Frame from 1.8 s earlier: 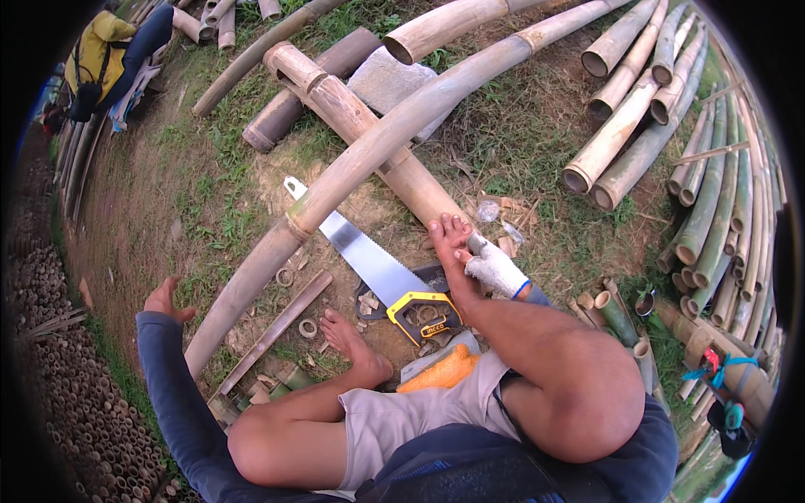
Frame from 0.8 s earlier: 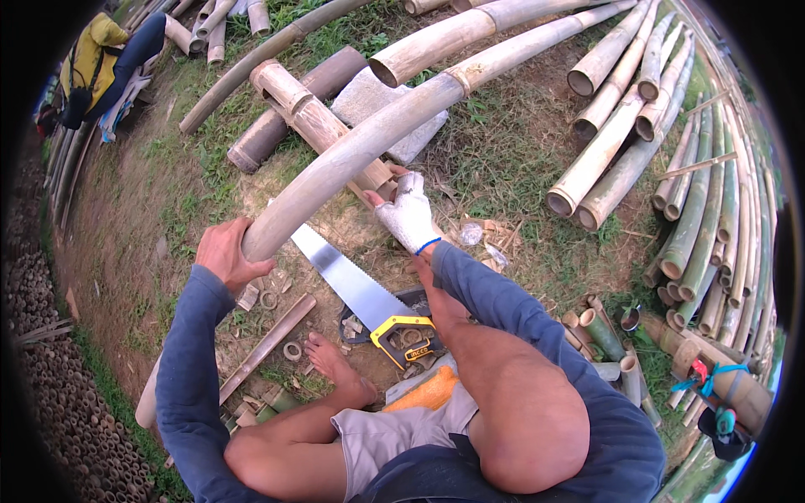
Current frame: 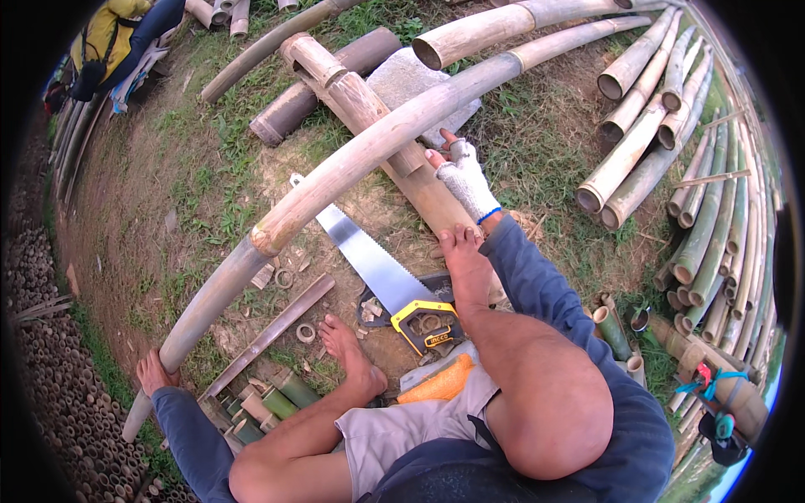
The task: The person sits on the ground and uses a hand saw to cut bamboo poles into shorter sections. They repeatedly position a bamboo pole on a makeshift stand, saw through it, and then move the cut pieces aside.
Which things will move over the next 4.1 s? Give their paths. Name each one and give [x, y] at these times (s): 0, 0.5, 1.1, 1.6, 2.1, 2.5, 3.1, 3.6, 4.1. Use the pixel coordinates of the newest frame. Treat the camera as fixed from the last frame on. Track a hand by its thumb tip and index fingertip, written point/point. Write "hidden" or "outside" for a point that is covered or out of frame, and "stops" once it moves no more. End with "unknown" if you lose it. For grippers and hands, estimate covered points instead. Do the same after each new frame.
long grey-green bamboo pole: [352, 161] [362, 177] [405, 144] [309, 220] [318, 224] [333, 226] stops
thin split bamboo slat: [239, 362] [239, 362] [239, 362] [239, 362] [239, 362] [239, 362] [207, 403] [199, 425] [188, 415]
left hand: [180, 364]/[163, 344] [192, 370]/[164, 341] [322, 250]/[311, 202] [288, 261]/[276, 230] [310, 256]/[289, 221] [239, 324]/[229, 341] [220, 342]/[232, 336] [221, 358]/[235, 361] [205, 359]/[221, 356]
right hand: [425, 155]/[445, 131] [410, 169]/[431, 145] [403, 188]/[425, 158] [420, 185]/[437, 152] [427, 181]/[436, 155] [397, 209]/[389, 179] [377, 267]/[354, 250] [343, 311]/[303, 315] [335, 262]/[275, 266]

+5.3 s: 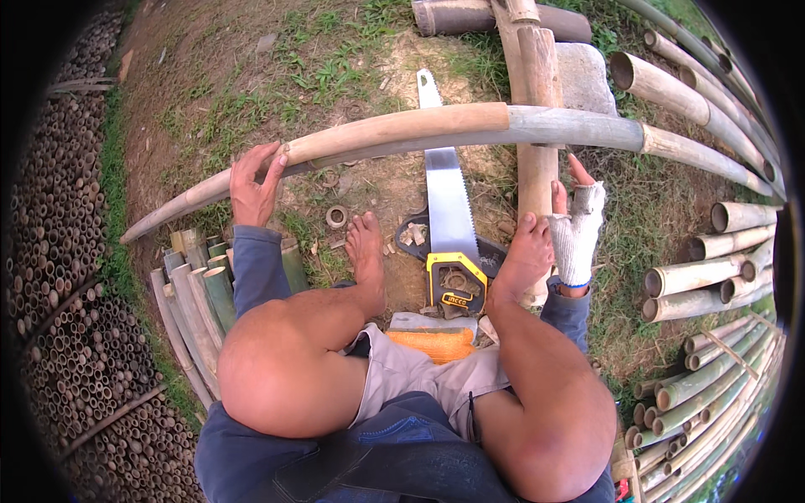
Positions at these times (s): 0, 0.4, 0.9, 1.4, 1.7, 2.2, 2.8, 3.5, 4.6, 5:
hand saw with yellow and black handle: [449, 214] [449, 214] [449, 214] [448, 209] [454, 195] [457, 199] [557, 378] [512, 166] [497, 171] [499, 156]
thin split bamboo slat: [296, 152] [273, 160] [306, 154] [317, 152] [298, 156] [292, 164] [305, 155] [300, 155] [317, 147] [311, 148]
left hand: [285, 157]/[275, 143] [302, 156]/[293, 137] [371, 135]/[364, 109] [416, 130]/[402, 98] [426, 130]/[411, 95] [431, 139]/[415, 104] [428, 135]/[413, 102] [436, 134]/[419, 101] [422, 134]/[409, 100] [429, 133]/[415, 99]
right hand: [557, 184]/[571, 160] [480, 254]/[479, 231] [668, 335]/[692, 295] [433, 314]/[460, 285] [441, 297]/[462, 281] [447, 302]/[464, 276] [554, 481]/[570, 463] [490, 286]/[516, 268] [485, 288]/[507, 266] [490, 280]/[511, 257]

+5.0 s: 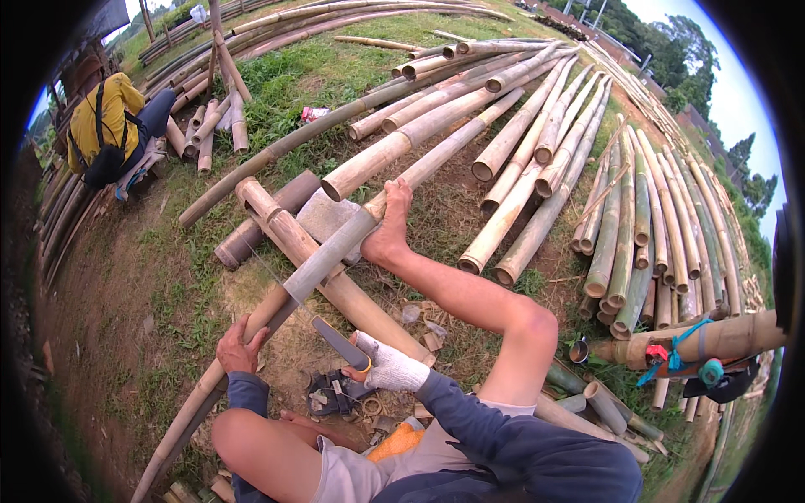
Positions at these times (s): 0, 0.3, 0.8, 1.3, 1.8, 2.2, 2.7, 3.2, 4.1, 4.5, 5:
long grey-green bamboo pole: [279, 312] [279, 312] [277, 307] [283, 301] [282, 299] [277, 297] [274, 294] [271, 294] stops
hand saw with yellow and black handle: [306, 311] [326, 322] [307, 300] [344, 338] [359, 351] [312, 311] [282, 279] [282, 284] [351, 347] [313, 312] [298, 300]
thin split bamboo slat: [211, 377] [209, 383] [166, 381] stops
left hand: [267, 329]/[247, 315] [269, 329]/[249, 315] [281, 305]/[257, 278] [291, 319]/[273, 298] [285, 317]/[271, 296] [284, 317]/[267, 293] [278, 313]/[263, 289] [278, 312]/[261, 288] stops
right hand: [346, 375]/[348, 354] [371, 386]/[372, 362] [345, 349]/[344, 319] [400, 397]/[390, 365] [423, 416]/[417, 389] [362, 366]/[352, 335] [326, 330]/[319, 300] [321, 331]/[315, 303] [424, 415]/[417, 388] [363, 367]/[356, 338] [342, 355]/[338, 326]

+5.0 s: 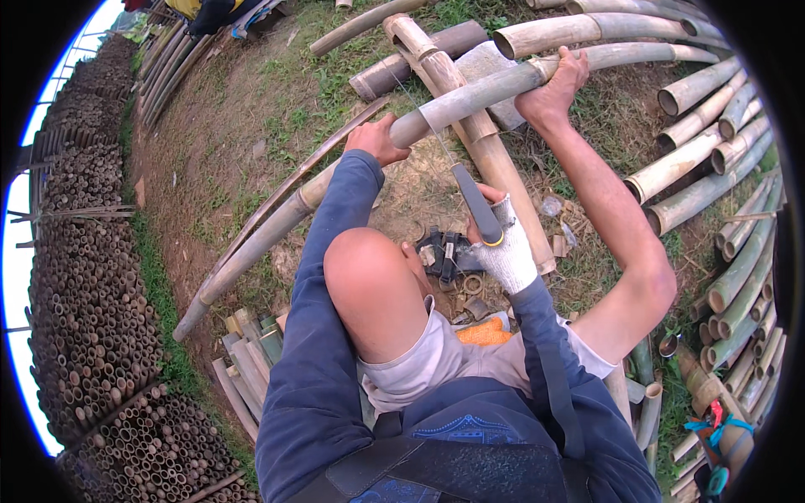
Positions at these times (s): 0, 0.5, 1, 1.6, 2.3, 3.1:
hand saw with yellow and black handle: [443, 148] [430, 128] [442, 147] [442, 145] [434, 133] [484, 219]
left hand: [406, 153]/[394, 120] [408, 150]/[395, 122] [409, 154]/[398, 123] [407, 153]/[396, 124] [428, 141]/[409, 119] [423, 143]/[409, 121]
right hand: [472, 225]/[479, 192] [452, 180]/[457, 149] [475, 209]/[479, 178] [473, 214]/[477, 180] [461, 202]/[463, 168] [513, 312]/[522, 281]

